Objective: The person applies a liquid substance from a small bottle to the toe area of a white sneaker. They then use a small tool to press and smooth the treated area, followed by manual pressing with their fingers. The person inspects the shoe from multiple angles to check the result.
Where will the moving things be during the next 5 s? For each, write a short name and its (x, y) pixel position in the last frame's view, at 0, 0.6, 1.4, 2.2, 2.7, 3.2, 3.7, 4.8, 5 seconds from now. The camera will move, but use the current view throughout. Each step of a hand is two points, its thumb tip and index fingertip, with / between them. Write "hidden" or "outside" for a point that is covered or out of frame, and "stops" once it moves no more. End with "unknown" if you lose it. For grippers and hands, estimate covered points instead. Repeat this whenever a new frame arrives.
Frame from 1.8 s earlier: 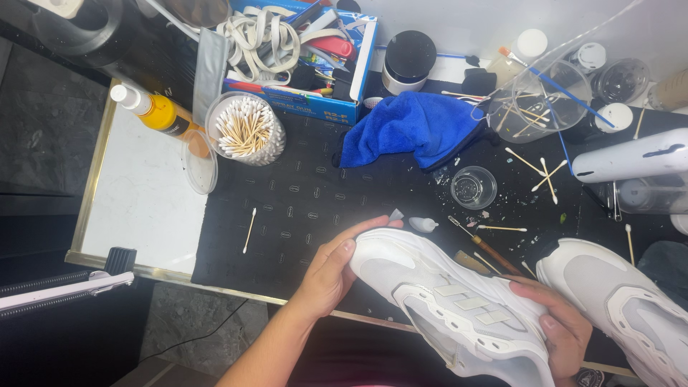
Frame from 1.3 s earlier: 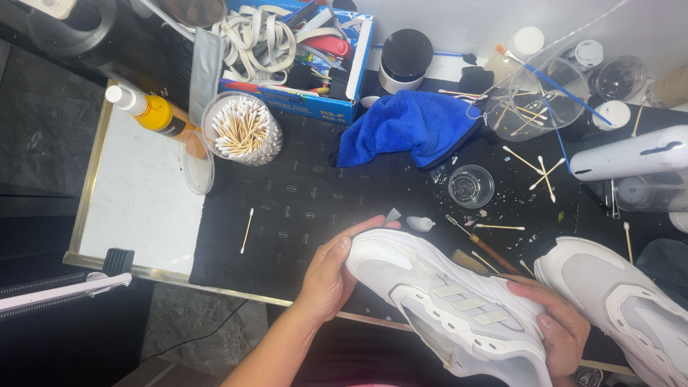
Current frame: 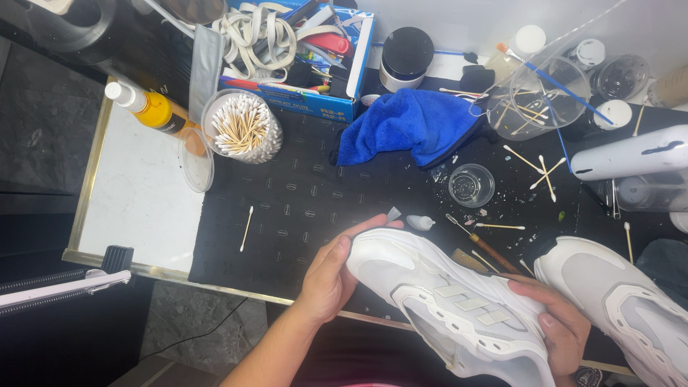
white sneaker: (455, 306) (454, 313) (387, 329) (387, 331) (387, 330) (393, 331) (407, 327) stops
small translucent glue bottle: (421, 223) (421, 223) (421, 223) (421, 223) (422, 224) (453, 258) (460, 260) (445, 250) (447, 250)
left hand: (344, 236)/(385, 218) (392, 284)/(375, 219) (388, 289)/(392, 257) (400, 280)/(406, 247) (400, 278)/(411, 250) (406, 277)/(416, 243) (416, 263)/(414, 220) stops
right hand: (545, 324)/(515, 288) (534, 312)/(505, 297) (411, 375)/(419, 352) (452, 292)/(461, 267) (415, 235)/(423, 215) (443, 265)/(443, 240) (460, 276)/(461, 243) (456, 269)/(450, 238) (458, 266)/(452, 237)

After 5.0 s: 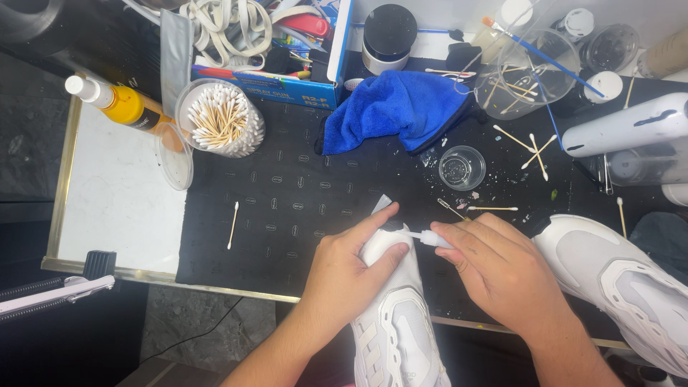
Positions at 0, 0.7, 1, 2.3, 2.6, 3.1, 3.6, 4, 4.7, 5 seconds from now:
white sneaker: (396, 315) (387, 311) (370, 312) (316, 291) (303, 271) (299, 275) stops
small translucent glue bottle: (433, 239) (441, 217) (398, 171) (386, 154) stops
left hand: (403, 250)/(396, 207) (390, 265)/(377, 227) (371, 261)/(360, 229) (389, 278)/(404, 226) (393, 314)/(396, 225) (396, 301)/(388, 224) (408, 317)/(399, 245) (402, 314)/(403, 241) stops
right hand: (446, 254)/(439, 224) (442, 227)/(440, 201) (398, 183)/(400, 164) (452, 281)/(460, 245) (452, 283)/(450, 249) (460, 251)/(461, 231) (428, 284)/(394, 247) (426, 287)/(397, 244) stops

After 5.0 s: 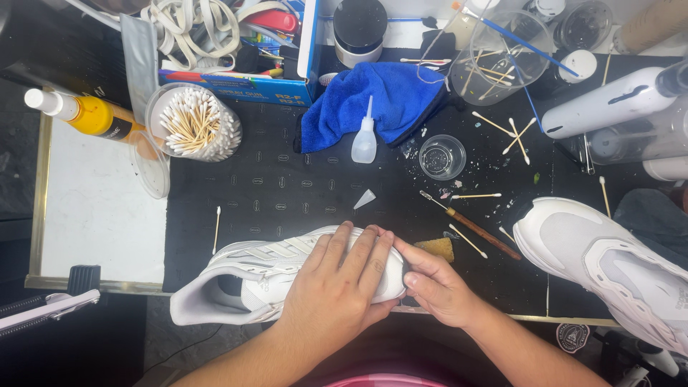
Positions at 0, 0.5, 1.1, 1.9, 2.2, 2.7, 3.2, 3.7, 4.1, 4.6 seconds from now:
white sneaker: (285, 275) (286, 276) (285, 276) (282, 275) (282, 278) (282, 279) (283, 281) (332, 254) (351, 243) (292, 275)
left hand: (392, 302)/(384, 233) (396, 301)/(384, 232) (399, 299)/(383, 232) (375, 305)/(379, 230) (381, 305)/(380, 231) (383, 293)/(378, 232) (377, 288)/(386, 226) (411, 287)/(377, 216) (431, 284)/(400, 209) (407, 297)/(424, 212)
right hand: (408, 276)/(385, 236) (408, 275)/(385, 236) (406, 275)/(384, 235) (404, 271)/(378, 232) (403, 272)/(379, 233) (400, 274)/(378, 235) (399, 266)/(371, 233) (382, 256)/(359, 238) (400, 249)/(377, 233) (403, 249)/(381, 236)

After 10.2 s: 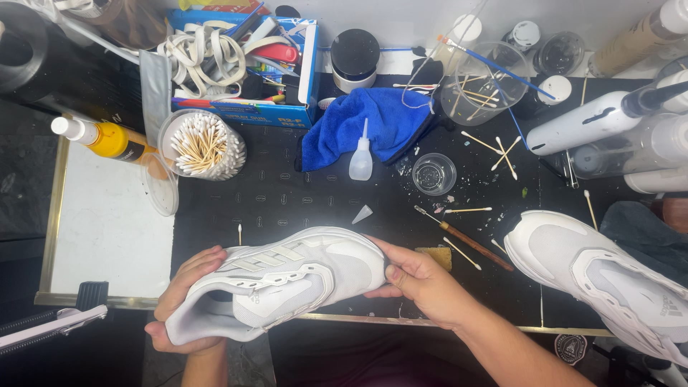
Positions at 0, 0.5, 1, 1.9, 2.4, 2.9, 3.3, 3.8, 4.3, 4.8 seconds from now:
left hand: (148, 323)/(219, 266) (145, 323)/(218, 265) (141, 321)/(217, 264) (145, 324)/(218, 266) (150, 332)/(218, 268) (148, 339)/(214, 271) (147, 338)/(216, 271) (151, 337)/(216, 270) (147, 332)/(215, 268) (143, 328)/(216, 266)
right hand: (382, 265)/(362, 239) (386, 264)/(371, 234) (387, 276)/(379, 240) (393, 253)/(355, 244) (389, 248)/(351, 237) (388, 250)/(354, 238) (387, 250)/(354, 237) (385, 250)/(354, 235) (388, 248)/(353, 237) (389, 257)/(360, 230)

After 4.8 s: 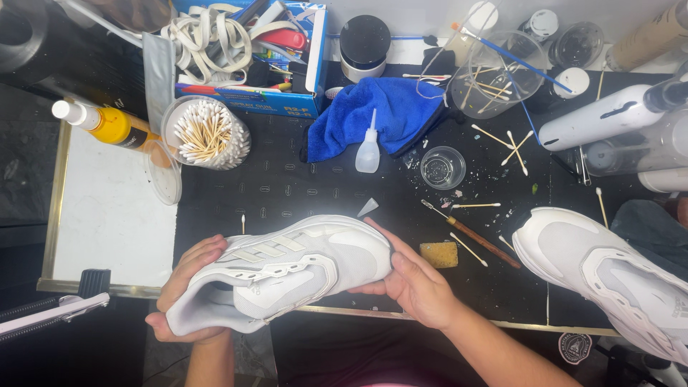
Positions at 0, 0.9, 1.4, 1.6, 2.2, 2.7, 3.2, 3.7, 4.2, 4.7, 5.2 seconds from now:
white sneaker: (279, 273) (280, 277) (276, 278) (276, 275) (274, 263) (277, 267) (280, 272) (278, 284) (277, 285) (274, 289) (282, 285)
left hand: (146, 318)/(219, 256) (147, 325)/(217, 261) (119, 318)/(210, 265) (113, 306)/(208, 259) (124, 258)/(192, 231) (133, 248)/(198, 229) (130, 255)/(200, 236) (110, 285)/(182, 255) (110, 352)/(197, 263) (82, 334)/(166, 288) (126, 296)/(170, 256)
right hand: (396, 251)/(366, 223) (397, 255)/(365, 228) (401, 246)/(364, 225) (404, 243)/(365, 223) (403, 254)/(368, 228) (403, 266)/(372, 242) (407, 260)/(379, 245) (412, 264)/(380, 246) (411, 265)/(368, 249) (400, 265)/(360, 240) (409, 265)/(365, 236)

